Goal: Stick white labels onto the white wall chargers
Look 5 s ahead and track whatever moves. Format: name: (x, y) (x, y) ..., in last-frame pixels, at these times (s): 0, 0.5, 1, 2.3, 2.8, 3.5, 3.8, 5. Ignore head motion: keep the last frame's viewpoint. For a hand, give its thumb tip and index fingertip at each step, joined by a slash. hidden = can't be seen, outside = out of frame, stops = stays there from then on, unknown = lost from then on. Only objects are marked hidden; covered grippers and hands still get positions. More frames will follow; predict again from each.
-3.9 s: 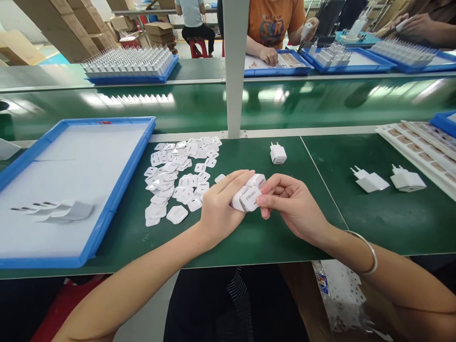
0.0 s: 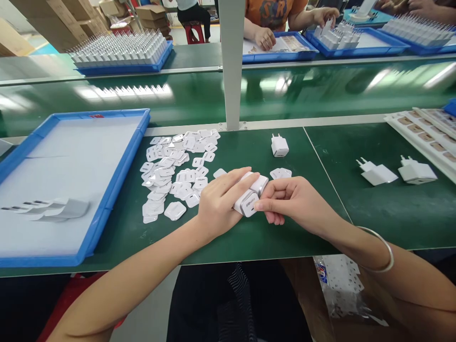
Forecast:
white wall charger: (242, 201) (243, 203) (244, 202) (230, 189) (234, 187) (238, 197) (228, 193) hidden
white wall charger: (259, 184) (259, 185) (259, 184) (255, 178) (263, 184) (255, 197) (248, 188) hidden
white square label: hidden hidden hidden (256, 176) (251, 185) hidden hidden hidden
white square label: (250, 204) (249, 205) (249, 203) (230, 189) (239, 187) hidden hidden hidden
left hand: (256, 195)/(257, 179) (256, 197)/(257, 181) (256, 196)/(258, 179) (263, 202)/(254, 168) (243, 196)/(236, 192) (238, 204)/(238, 203) (236, 208)/(227, 193) (134, 204)/(125, 166)
right hand: (250, 211)/(267, 213) (249, 210)/(266, 213) (247, 207)/(268, 210) (262, 192)/(256, 171) (258, 195)/(253, 178) (248, 208)/(240, 193) (244, 194)/(238, 181) (380, 160)/(415, 146)

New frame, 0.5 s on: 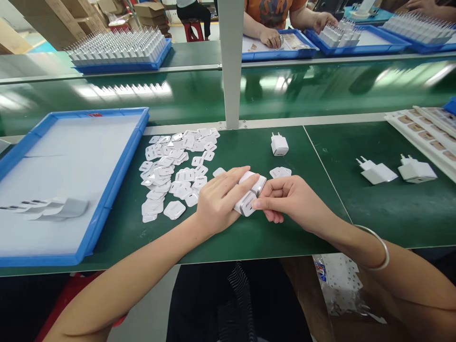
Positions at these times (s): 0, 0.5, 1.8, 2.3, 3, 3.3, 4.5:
white wall charger: (242, 202) (243, 201) (229, 188) (234, 186) (238, 196) (227, 192) hidden
white wall charger: (258, 184) (258, 183) (254, 177) (263, 183) (254, 196) (248, 187) hidden
white square label: hidden hidden (255, 176) (250, 184) hidden hidden hidden
white square label: (249, 204) (248, 202) (229, 188) (238, 186) hidden hidden hidden
left hand: (256, 196)/(257, 180) (255, 195)/(258, 179) (263, 201)/(254, 167) (242, 195)/(236, 191) (238, 203)/(238, 202) (235, 207)/(226, 192) (133, 203)/(123, 165)
right hand: (249, 209)/(266, 212) (246, 206)/(267, 209) (261, 192)/(255, 170) (258, 195)/(252, 177) (248, 207)/(239, 192) (243, 193)/(237, 180) (380, 159)/(415, 144)

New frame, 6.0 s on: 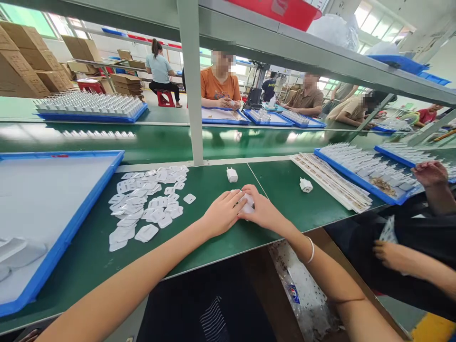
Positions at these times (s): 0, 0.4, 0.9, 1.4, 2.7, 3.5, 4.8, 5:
pair of white wall chargers: (247, 202) (231, 199) (209, 194) (201, 197) (204, 204) (206, 207) (207, 204) (209, 208)
white square label: hidden hidden hidden (234, 195) (217, 195) (216, 196) stops
left hand: (240, 213)/(247, 199) (246, 222)/(260, 208) (216, 200)/(214, 189) (209, 195)/(209, 188) (215, 203)/(211, 191) (214, 204)/(211, 192) (218, 207)/(211, 193) (219, 208)/(214, 196)
right hand: (240, 214)/(242, 192) (248, 222)/(246, 195) (224, 177)/(217, 173) (234, 199)/(237, 192) (221, 194)/(217, 189) (221, 197)/(219, 185) (220, 193)/(217, 191) (212, 206)/(217, 196)

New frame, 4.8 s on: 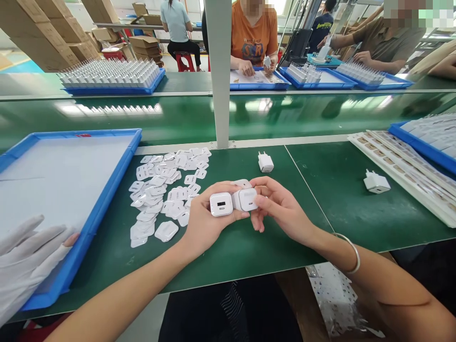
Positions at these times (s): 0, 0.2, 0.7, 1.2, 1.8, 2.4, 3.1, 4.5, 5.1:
pair of white wall chargers: (232, 202) (236, 208) (230, 200) (242, 216) (235, 203) (234, 205) (235, 206) (231, 208) (237, 208)
white square label: (248, 199) (250, 204) (244, 196) (251, 210) (247, 193) hidden hidden hidden (254, 208)
white square label: (242, 182) (246, 189) (238, 181) (251, 198) (239, 215) (238, 212) (238, 213) (222, 209) (221, 206)
left hand: (250, 214)/(240, 193) (251, 215)/(245, 199) (243, 209)/(237, 190) (239, 212)/(253, 206) (234, 203)/(241, 191) (235, 203)/(241, 192) (238, 204)/(242, 193) (240, 207)/(248, 196) (254, 227)/(247, 200)
right hand: (254, 197)/(248, 191) (243, 217)/(248, 197) (266, 195)/(269, 192) (251, 194)/(254, 199) (244, 214)/(249, 219) (242, 209)/(247, 217) (241, 215)/(250, 220) (226, 250)/(216, 217) (271, 231)/(278, 186)

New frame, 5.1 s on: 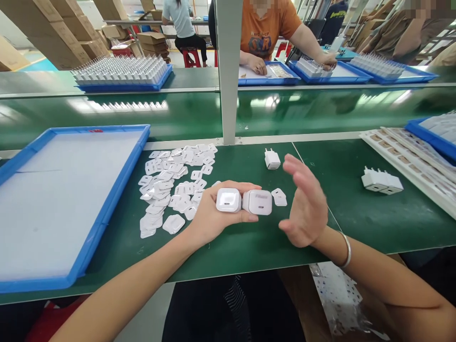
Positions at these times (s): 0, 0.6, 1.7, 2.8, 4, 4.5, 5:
pair of white wall chargers: (244, 201) (237, 194) (52, 232) stops
pair of white wall chargers: (382, 181) (382, 181) (380, 181) (236, 193) (222, 190) (229, 198) (233, 203)
white square label: (279, 198) (279, 198) (279, 198) (279, 197) (249, 183) (248, 194) (246, 197)
white square label: hidden hidden hidden hidden (226, 168) (233, 174) (236, 178)
left hand: (260, 221)/(254, 195) (258, 208)/(249, 193) (129, 194)/(132, 190) (246, 198)/(244, 179) (239, 197)/(236, 177) (244, 201)/(242, 182) (243, 204)/(244, 186)
right hand: (278, 225)/(287, 179) (248, 233)/(239, 176) (363, 176)/(391, 171) (279, 203)/(279, 194) (249, 182)/(253, 178) (248, 191)/(260, 197) (244, 197)/(257, 200)

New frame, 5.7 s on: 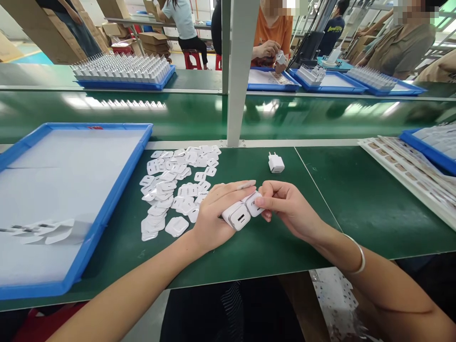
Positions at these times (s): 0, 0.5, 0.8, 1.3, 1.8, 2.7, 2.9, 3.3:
left hand: (250, 209)/(258, 193) (250, 209)/(258, 193) (256, 214)/(260, 193) (261, 216)/(262, 193) (261, 214)/(258, 190) (265, 222)/(271, 200) (262, 215)/(267, 196) (254, 215)/(262, 203)
right hand: (253, 207)/(272, 208) (253, 203)/(273, 208) (254, 205)/(274, 209) (253, 201)/(275, 208) (253, 199)/(275, 208) (250, 208)/(273, 207) (258, 192)/(270, 199) (254, 188)/(252, 189)

